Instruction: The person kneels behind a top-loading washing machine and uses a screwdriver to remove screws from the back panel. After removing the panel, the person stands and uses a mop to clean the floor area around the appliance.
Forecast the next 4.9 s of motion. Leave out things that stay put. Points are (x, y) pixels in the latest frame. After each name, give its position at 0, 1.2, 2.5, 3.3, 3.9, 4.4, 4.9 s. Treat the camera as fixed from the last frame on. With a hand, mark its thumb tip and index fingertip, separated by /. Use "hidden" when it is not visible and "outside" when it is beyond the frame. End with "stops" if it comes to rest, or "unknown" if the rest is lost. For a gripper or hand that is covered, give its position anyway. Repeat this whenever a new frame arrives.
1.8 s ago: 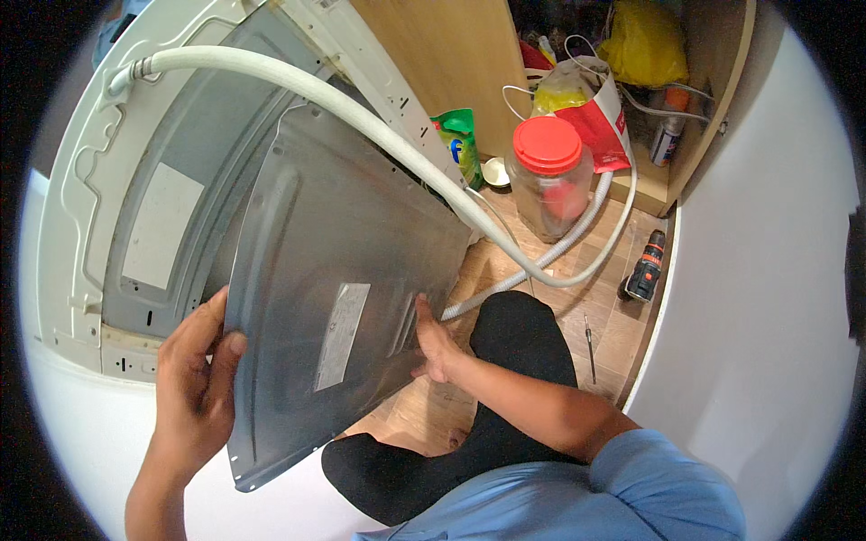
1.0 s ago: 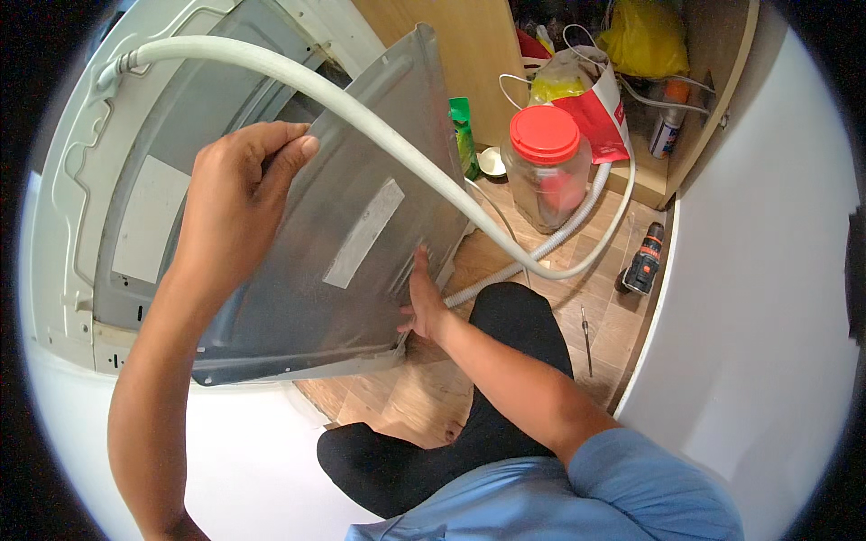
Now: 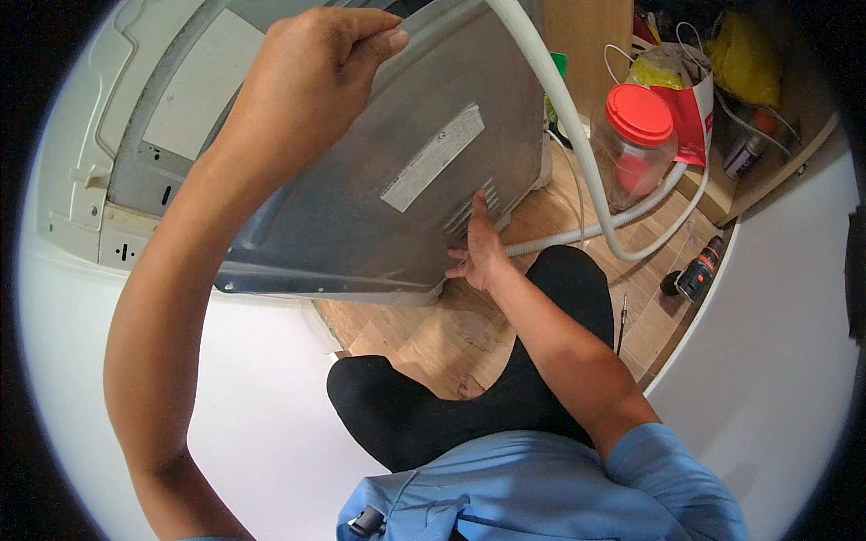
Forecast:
grey metal back panel: (406, 169) (415, 165) (397, 187) (395, 162) stops
long thin screwdriver: (622, 325) hidden (452, 290) outside outside (563, 23) (525, 10)
left hand: (398, 41)/(379, 32) (354, 125)/(357, 56) (384, 98)/(377, 43) (390, 53)/(368, 41) (391, 51)/(368, 40) (385, 46)/(364, 28) (386, 45)/(371, 29)

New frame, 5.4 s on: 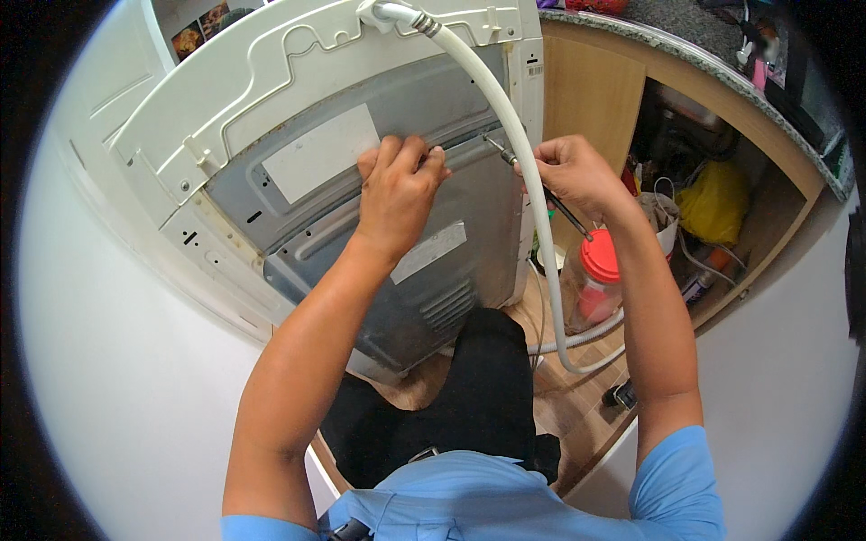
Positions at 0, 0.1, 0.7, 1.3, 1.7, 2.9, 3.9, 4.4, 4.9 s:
long thin screwdriver: (544, 191) (545, 191) (550, 180) (553, 176) (553, 170) (557, 170) (552, 168) (543, 179) (637, 48)
left hand: (447, 175)/(443, 153) (447, 175)/(444, 154) (442, 178)/(446, 160) (587, 196)/(606, 211) (573, 170)/(591, 181) (574, 154)/(579, 173) (556, 161)/(576, 163) (560, 175)/(567, 188) (546, 410)/(579, 363)
right hand: (515, 166)/(519, 177) (513, 165)/(519, 175) (499, 150)/(519, 168) (496, 140)/(509, 164) (594, 203)/(603, 178) (588, 203)/(602, 201) (591, 199)/(601, 195) (581, 197)/(567, 208) (690, 131)/(665, 170)

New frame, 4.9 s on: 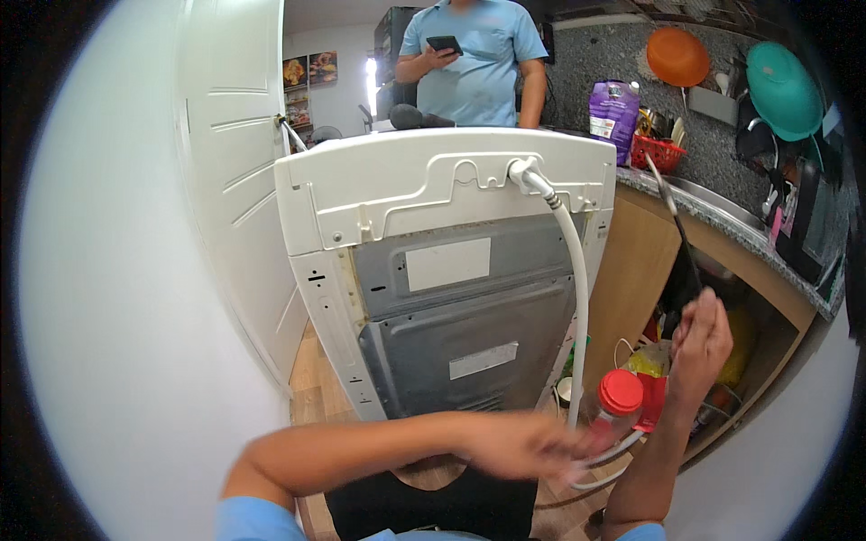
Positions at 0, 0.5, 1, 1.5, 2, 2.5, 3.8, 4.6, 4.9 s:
long thin screwdriver: (681, 233) (617, 189) (537, 148) (454, 117) hidden hidden hidden hidden hidden
small black device: hidden hidden hidden hidden (290, 468) (374, 370) (489, 453) (535, 453) (520, 449)
white cigarette pack: hidden hidden hidden hidden hidden (311, 487) (323, 461) (508, 419) (485, 432)
left hand: (572, 482)/(597, 457) (334, 522)/(403, 500) (307, 496)/(353, 475) (321, 495)/(365, 469) (250, 485)/(328, 470) (375, 378)/(392, 370) (286, 478)/(375, 479) (354, 538)/(339, 538) outside/(376, 539)
right hand: (703, 294)/(682, 322) (540, 98)/(561, 111) (477, 105)/(480, 102) (468, 93)/(474, 87) (418, 391)/(444, 336) (371, 454)/(371, 370) (472, 437)/(445, 425) (519, 431)/(523, 387) (487, 444)/(490, 408)

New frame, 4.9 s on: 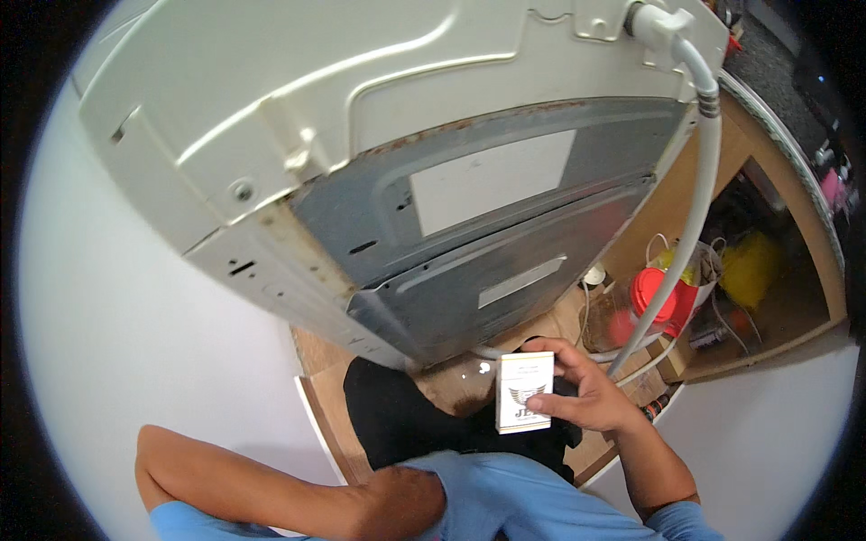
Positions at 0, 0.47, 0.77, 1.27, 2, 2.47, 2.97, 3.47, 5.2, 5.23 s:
small black device: (566, 408) (543, 411) (543, 412) (542, 416) hidden hidden hidden hidden hidden hidden
white cigarette pack: (525, 392) (505, 411) (504, 415) (502, 420) hidden hidden hidden hidden hidden hidden
left hand: (410, 522)/(414, 504) (385, 519)/(405, 499) (423, 518)/(445, 497) (423, 499)/(430, 492) (395, 414)/(413, 426) (408, 491)/(391, 486) (390, 497)/(394, 479) (363, 492)/(388, 479) (462, 410)/(469, 405) (460, 411)/(466, 407)
right hand: (528, 405)/(525, 350) (507, 426)/(503, 374) (506, 424)/(504, 378) (505, 428)/(505, 380) outside/(398, 535) outside outside/(422, 523) outside outside outside

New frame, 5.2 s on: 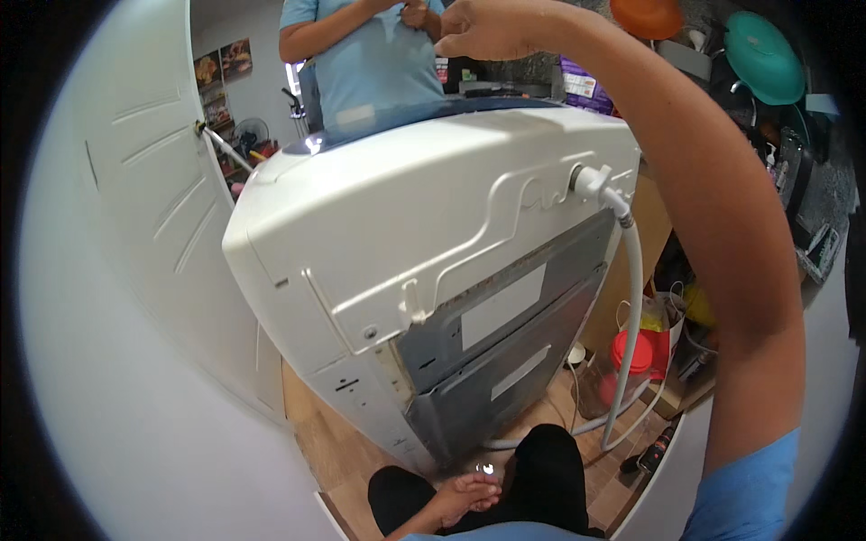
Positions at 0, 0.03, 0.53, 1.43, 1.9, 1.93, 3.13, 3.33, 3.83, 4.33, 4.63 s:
screwdriver with thick black handle: hidden hidden hidden hidden outside outside (519, 493) (521, 493) (513, 472) (484, 419) (496, 410)
small metal screw: hidden hidden hidden hidden (368, 478) (369, 479) (423, 455) (435, 454) (446, 413) (447, 356) (449, 356)
left hand: (490, 484)/(495, 480) (488, 486)/(493, 483) (465, 463)/(475, 466) (406, 466)/(415, 464) (353, 475)/(361, 469) (354, 477)/(362, 472) (409, 460)/(424, 447) (421, 459)/(437, 447) (434, 418)/(456, 408) (446, 382)/(461, 362) (448, 378)/(463, 359)
right hand: (444, 48)/(459, 46) (438, 44)/(455, 42) (476, 36)/(489, 32) (489, 30)/outside (456, 36)/outside (455, 38)/(473, 1) (557, 517)/(571, 487) (550, 519)/(567, 490) (526, 518)/(544, 485) (503, 480)/(523, 440) (527, 467)/(524, 434)

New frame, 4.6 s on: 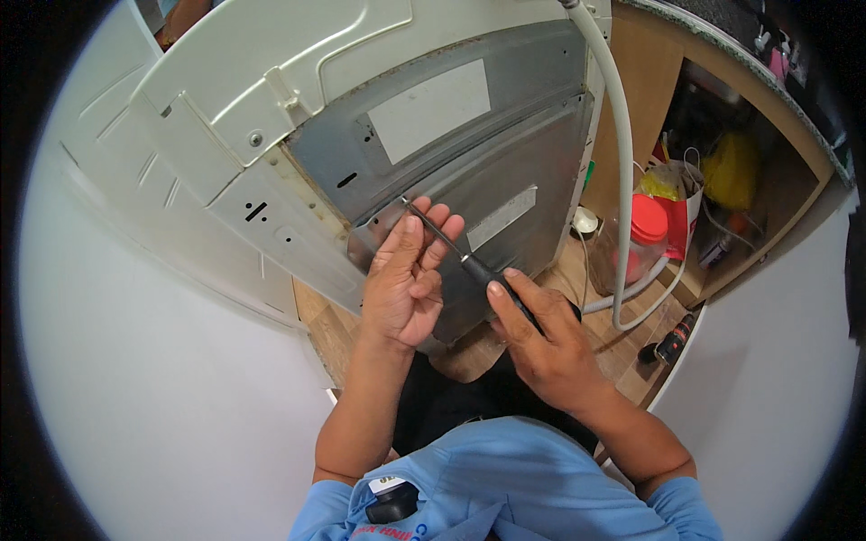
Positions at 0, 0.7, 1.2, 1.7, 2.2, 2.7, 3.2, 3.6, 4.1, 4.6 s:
screwdriver with thick black handle: (476, 269) (490, 270) (504, 284) (489, 282) (481, 267) (478, 270) (495, 250) (495, 251) (493, 253) (514, 242)
small metal screw: (405, 200) (419, 199) (429, 207) (420, 207) (411, 201) (404, 199) (399, 198) (401, 200) (412, 197) (416, 193)
left hand: (405, 223)/(424, 204) (395, 206)/(430, 202) (410, 218)/(437, 200) (408, 223)/(434, 201) (400, 215)/(424, 193) (413, 223)/(439, 202) (435, 219)/(453, 210) (435, 217)/(449, 208) (435, 213)/(453, 206) (434, 209)/(448, 211)
right hand: (507, 333)/(493, 285) (511, 335)/(495, 291) (524, 345)/(515, 305) (503, 351)/(511, 297) (516, 331)/(495, 288) (497, 328)/(495, 270) (515, 319)/(531, 264) (520, 308)/(530, 271) (535, 283)/(524, 271) (561, 267)/(520, 282)

